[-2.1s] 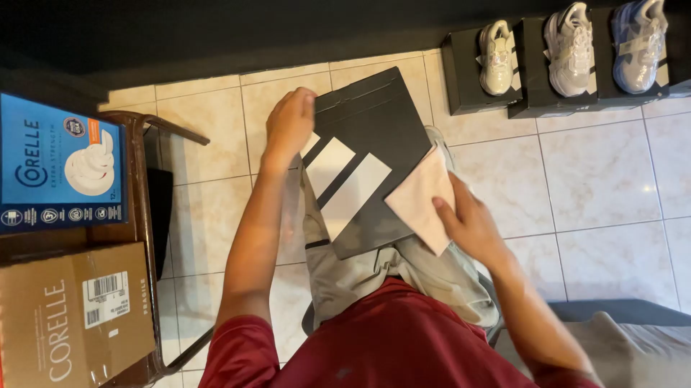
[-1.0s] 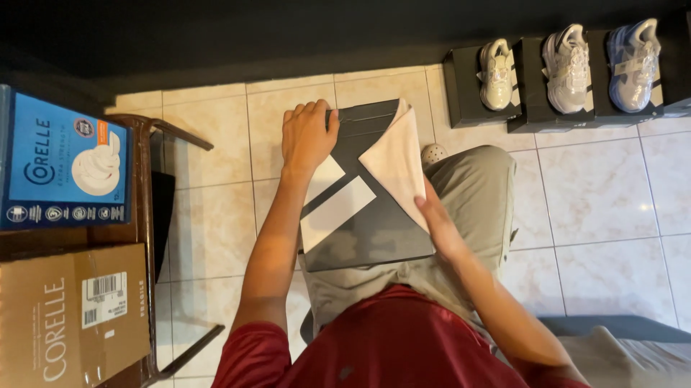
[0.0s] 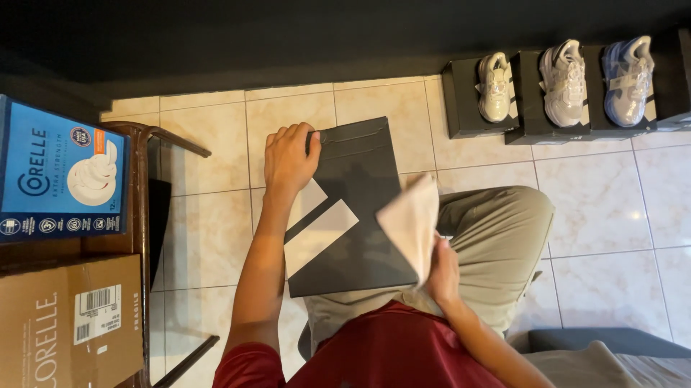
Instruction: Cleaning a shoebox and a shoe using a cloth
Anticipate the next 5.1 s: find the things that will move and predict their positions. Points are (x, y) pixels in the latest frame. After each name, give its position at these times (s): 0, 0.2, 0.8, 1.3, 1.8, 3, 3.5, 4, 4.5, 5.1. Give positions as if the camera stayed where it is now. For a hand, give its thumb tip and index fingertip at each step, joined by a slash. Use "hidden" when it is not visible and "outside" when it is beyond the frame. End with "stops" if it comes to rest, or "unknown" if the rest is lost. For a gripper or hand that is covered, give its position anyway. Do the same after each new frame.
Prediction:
black shoebox with three white stripes: (345, 207) (349, 208) (350, 208) (348, 209) (348, 208) (333, 219) (326, 203) (317, 204) stops
pale pink cloth: (412, 224) (411, 232) (393, 188) (392, 198) (412, 241) (396, 247) (382, 249) (426, 214) (394, 167) (400, 175)
left hand: (318, 135)/(312, 138) (326, 137)/(318, 137) (322, 137)/(314, 138) (324, 139)/(316, 141) (324, 136)/(316, 137) (309, 218)/(282, 186) (304, 167)/(311, 121) (313, 149)/(310, 154) stops
right hand: (441, 241)/(417, 236) (422, 228)/(428, 206) (402, 182)/(393, 162) (404, 190)/(400, 159) (419, 230)/(416, 202) (403, 236)/(406, 211) (384, 234)/(384, 221) (413, 211)/(408, 193) (389, 155)/(386, 139) (404, 161)/(398, 159)

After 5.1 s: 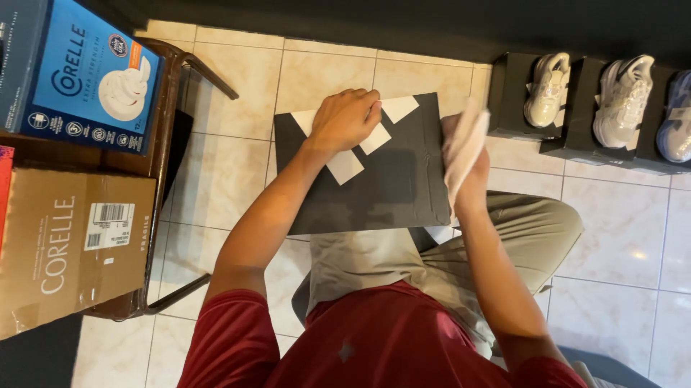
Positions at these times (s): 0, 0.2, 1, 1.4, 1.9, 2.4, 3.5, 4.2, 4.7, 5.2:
pale pink cloth: (462, 153) (456, 187) (453, 131) (452, 161) (439, 138) (440, 141) (432, 173) (487, 175) (432, 127) (442, 212)
right hand: (472, 139)/(465, 136) (446, 176)/(450, 153) (448, 151)/(447, 133) (447, 175)/(445, 149) (443, 140)/(438, 114) (445, 140)/(445, 116) (441, 168)/(447, 131) (519, 167)/(526, 158) (433, 134)/(443, 103) (435, 208)/(446, 181)

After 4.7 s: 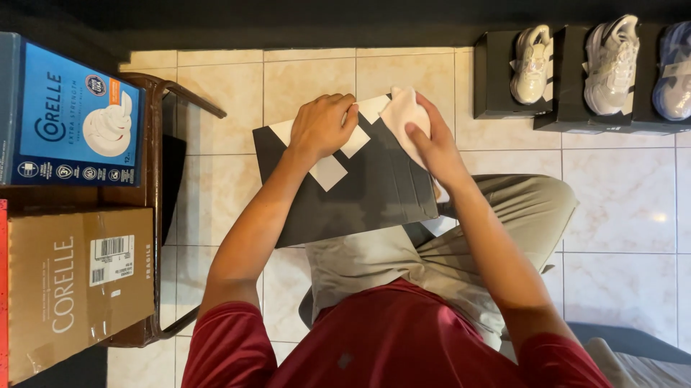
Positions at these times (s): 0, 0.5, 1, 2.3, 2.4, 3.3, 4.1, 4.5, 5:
black shoebox with three white stripes: (349, 172) (343, 170) (358, 159) (355, 139) (364, 131) (377, 161) (376, 159) (385, 159) (363, 151)
pale pink cloth: (406, 121) (428, 204) (437, 193) (421, 151) (461, 140) (521, 172) (384, 113) (441, 210) (448, 188)
left hand: (353, 104)/(346, 115) (354, 107)/(346, 111) (331, 106)/(345, 79) (329, 77)/(302, 65) (316, 83)/(295, 74) (309, 171)/(291, 138) (302, 173)/(290, 145) (313, 177)/(303, 144) (329, 190)/(363, 176)
right hand: (408, 128)/(414, 96) (420, 201)/(429, 172) (440, 173)/(456, 160) (433, 171)/(431, 144) (453, 141)/(457, 138) (520, 202)/(498, 171) (355, 140)/(347, 102) (451, 207)/(451, 188) (475, 184)/(459, 175)

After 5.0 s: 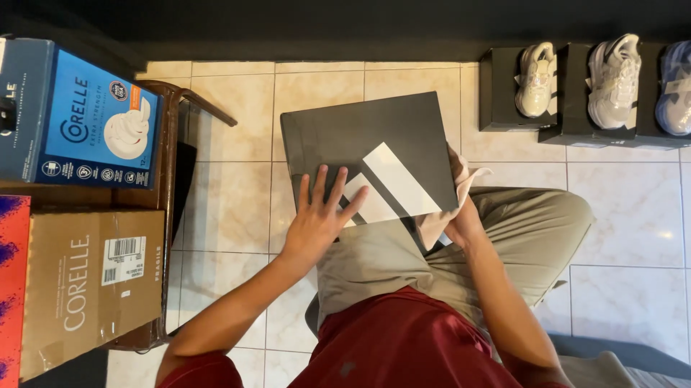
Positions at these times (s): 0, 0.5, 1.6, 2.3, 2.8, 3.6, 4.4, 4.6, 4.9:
black shoebox with three white stripes: (369, 164) (380, 156) (432, 189) (469, 185) stops
pale pink cloth: (451, 203) (456, 172) (447, 171) (415, 197) (476, 144) (417, 179) (431, 151) (461, 122) (424, 168)
left hand: (335, 200)/(369, 186) (305, 180)/(321, 117) (308, 153)/(319, 132) (353, 182)/(352, 165) (364, 188)/(364, 170) (361, 181)/(355, 156) (361, 193)/(358, 171) (366, 187)/(356, 164) (329, 148)/(319, 134)
right hand: (479, 200)/(462, 190) (490, 151)/(471, 145) (484, 192)/(478, 175) (386, 219)/(369, 193) (446, 146)/(449, 114) (386, 204)/(376, 162) (414, 154)/(406, 121) (448, 115)/(448, 90) (403, 182)/(394, 154)

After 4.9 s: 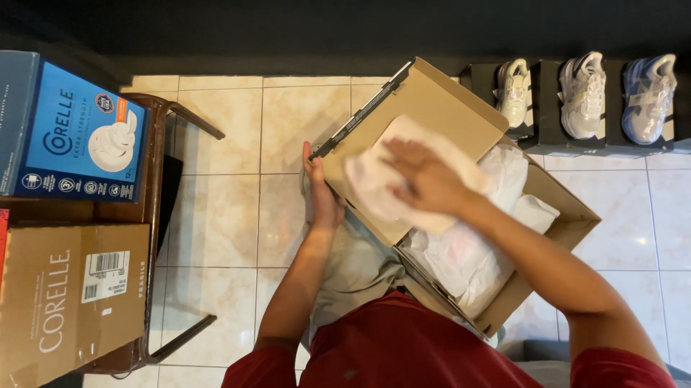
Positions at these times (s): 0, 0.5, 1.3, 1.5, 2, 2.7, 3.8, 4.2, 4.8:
black shoebox with three white stripes: (453, 194) (449, 187) (453, 189) (454, 189) (454, 190) (451, 193) (495, 211) (489, 224) (489, 236)
pale pink cloth: (410, 175) (378, 169) (372, 173) (371, 163) (404, 120) (466, 127) (647, 168) (638, 196) (545, 176)
left hand: (317, 157)/(307, 143) (304, 159)/(313, 147) (314, 160)/(319, 148) (317, 158)/(323, 145) (316, 156)/(324, 144) (316, 158)/(323, 147) (409, 235)/(416, 206) (464, 321)/(495, 308) (470, 327)/(493, 299)
right hand: (391, 188)/(381, 161) (365, 159)/(353, 145) (344, 178)/(330, 157) (352, 157)/(338, 146) (392, 107)/(389, 105) (472, 114)/(475, 112) (665, 150)/(668, 140) (653, 181)/(652, 193) (514, 151)/(522, 138)

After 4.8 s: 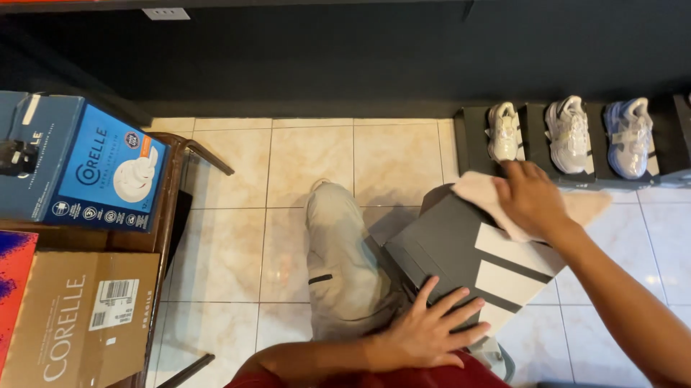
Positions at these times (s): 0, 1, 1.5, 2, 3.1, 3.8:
black shoebox with three white stripes: (475, 259) (453, 220) (414, 163) outside outside outside
pale pink cloth: (524, 203) (488, 256) (521, 256) (451, 237) (426, 246) (422, 252)
left hand: (465, 353)/(484, 323) (359, 235)/(369, 229) (324, 182)/(346, 174) outside outside outside
right hand: (493, 180)/(500, 169) (499, 249)/(531, 217) (502, 240)/(492, 245) (469, 226)/(466, 219) (440, 237)/(443, 232) (437, 242)/(440, 236)

